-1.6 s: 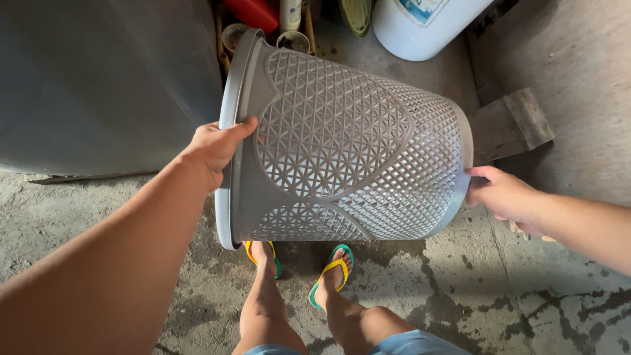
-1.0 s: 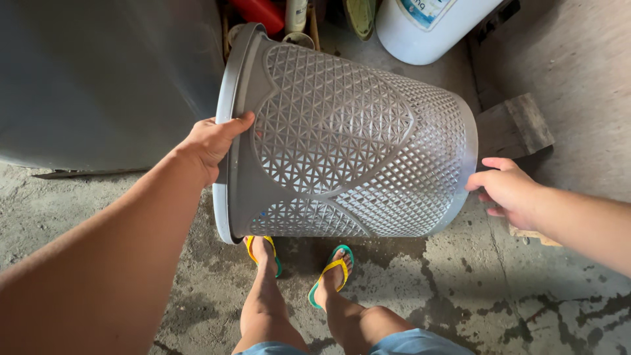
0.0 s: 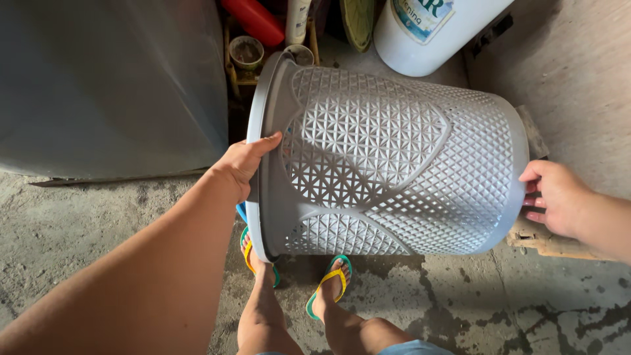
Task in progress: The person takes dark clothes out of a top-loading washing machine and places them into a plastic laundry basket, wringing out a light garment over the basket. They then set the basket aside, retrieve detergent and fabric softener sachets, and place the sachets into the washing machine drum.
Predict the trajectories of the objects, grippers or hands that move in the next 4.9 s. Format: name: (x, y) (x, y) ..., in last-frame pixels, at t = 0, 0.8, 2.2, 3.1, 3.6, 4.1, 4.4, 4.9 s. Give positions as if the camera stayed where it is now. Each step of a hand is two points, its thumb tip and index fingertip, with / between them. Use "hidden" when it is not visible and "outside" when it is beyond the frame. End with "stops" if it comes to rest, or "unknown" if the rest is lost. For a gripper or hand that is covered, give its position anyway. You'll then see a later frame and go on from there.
grey plastic laundry basket: (385, 163) (382, 164) (471, 205) (449, 109) (430, 88) (406, 105) (395, 109) (438, 90)
left hand: (280, 134)/(282, 148) (287, 128)/(286, 143) (394, 196)/(403, 182) (286, 125)/(289, 125) (319, 138)/(321, 139) (321, 137)/(318, 138) (331, 144)/(332, 142) (324, 132)/(327, 132)
right hand: (522, 174)/(520, 180) (521, 189)/(520, 197) (551, 235)/(547, 242) (506, 140)/(498, 159) (470, 104)/(462, 108) (448, 119)/(442, 125) (420, 122)/(418, 126) (350, 120)/(350, 117)

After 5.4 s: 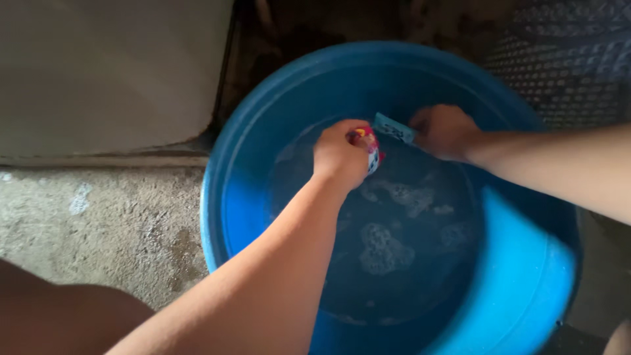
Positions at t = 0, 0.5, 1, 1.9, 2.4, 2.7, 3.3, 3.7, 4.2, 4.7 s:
pink Surf detergent sachet: (368, 148) (454, 32) hidden hidden hidden hidden hidden hidden hidden hidden
teal Del fabric softener sachet: (394, 129) outside hidden hidden hidden hidden hidden hidden hidden hidden
left hand: (364, 137)/(362, 125) (400, 25)/(404, 26) unknown
right hand: (414, 141)/(413, 126) outside unknown

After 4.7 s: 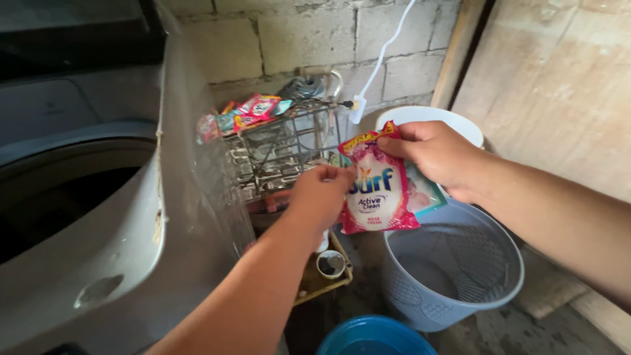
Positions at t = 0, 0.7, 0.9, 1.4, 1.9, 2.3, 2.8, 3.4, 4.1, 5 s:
pink Surf detergent sachet: (376, 183) (299, 143) (234, 104) (13, 122) outside (55, 165) outside outside outside outside
teal Del fabric softener sachet: (424, 189) (355, 151) (271, 170) (79, 132) outside outside outside outside outside outside
left hand: (355, 168)/(351, 178) (268, 124)/(271, 134) (172, 70)/(195, 77) outside outside outside outside outside outside outside
right hand: (381, 142)/(373, 148) (310, 89)/(299, 104) (222, 39)/(205, 56) outside outside (32, 121)/(18, 107) outside outside outside outside

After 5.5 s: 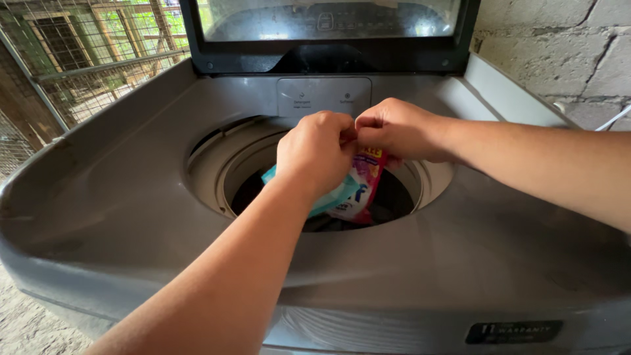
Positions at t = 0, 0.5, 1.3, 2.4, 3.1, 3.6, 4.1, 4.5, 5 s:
pink Surf detergent sachet: (363, 185) (367, 178) (379, 156) (372, 147) (368, 143) (370, 165) (377, 157) (383, 156) (386, 129)
teal Del fabric softener sachet: (323, 195) (344, 188) (332, 190) (333, 188) (335, 190) (325, 180) (335, 179) (351, 175) (333, 168)
left hand: (350, 141)/(352, 137) (355, 130)/(355, 129) (365, 130)/(361, 131) (360, 121)/(356, 126) (361, 127)/(354, 127) (361, 131)/(354, 121) (362, 110)/(358, 104) (366, 101)/(360, 95) (365, 82)/(360, 65)
right hand: (355, 139)/(357, 152) (358, 118)/(365, 132) (379, 109)/(371, 113) (379, 115)/(360, 117) (365, 117)/(361, 122) (365, 122)/(363, 134) (366, 104)/(372, 118) (372, 94)/(366, 97) (397, 74)/(360, 88)

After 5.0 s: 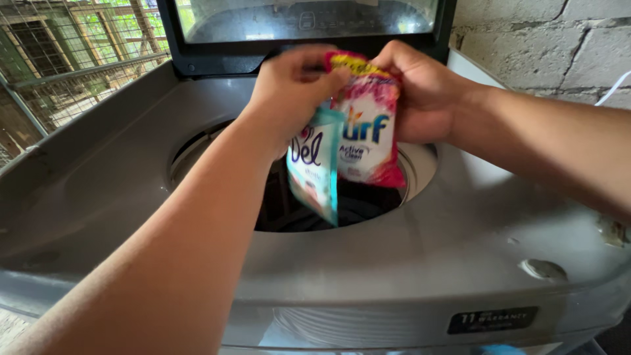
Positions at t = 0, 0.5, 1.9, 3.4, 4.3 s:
pink Surf detergent sachet: (367, 123) (365, 111) (384, 131) (360, 93) (357, 114)
teal Del fabric softener sachet: (315, 163) (323, 175) (336, 176) (319, 169) (304, 170)
left hand: (344, 76)/(339, 59) (342, 75)/(346, 85) (351, 97)/(349, 90) (345, 52)/(336, 58) (351, 43)/(348, 67)
right hand: (376, 67)/(340, 83) (378, 65)/(365, 87) (349, 85)/(364, 103) (381, 35)/(387, 47) (365, 68)/(344, 75)

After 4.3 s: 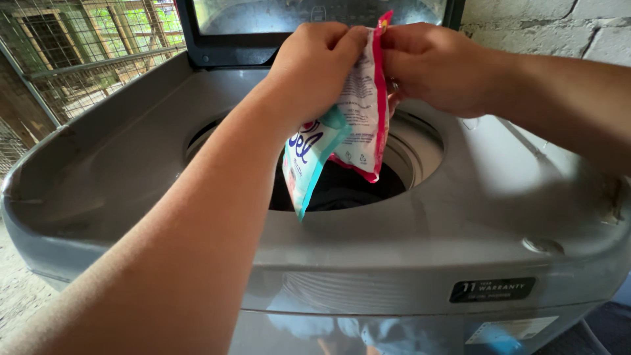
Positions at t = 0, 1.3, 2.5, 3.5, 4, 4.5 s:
pink Surf detergent sachet: (365, 104) (406, 91) hidden hidden hidden hidden
teal Del fabric softener sachet: (312, 158) (352, 168) hidden hidden hidden hidden
left hand: (362, 32)/(358, 57) outside/(413, 17) unknown
right hand: (375, 57)/(354, 65) (411, 19)/(386, 24) unknown

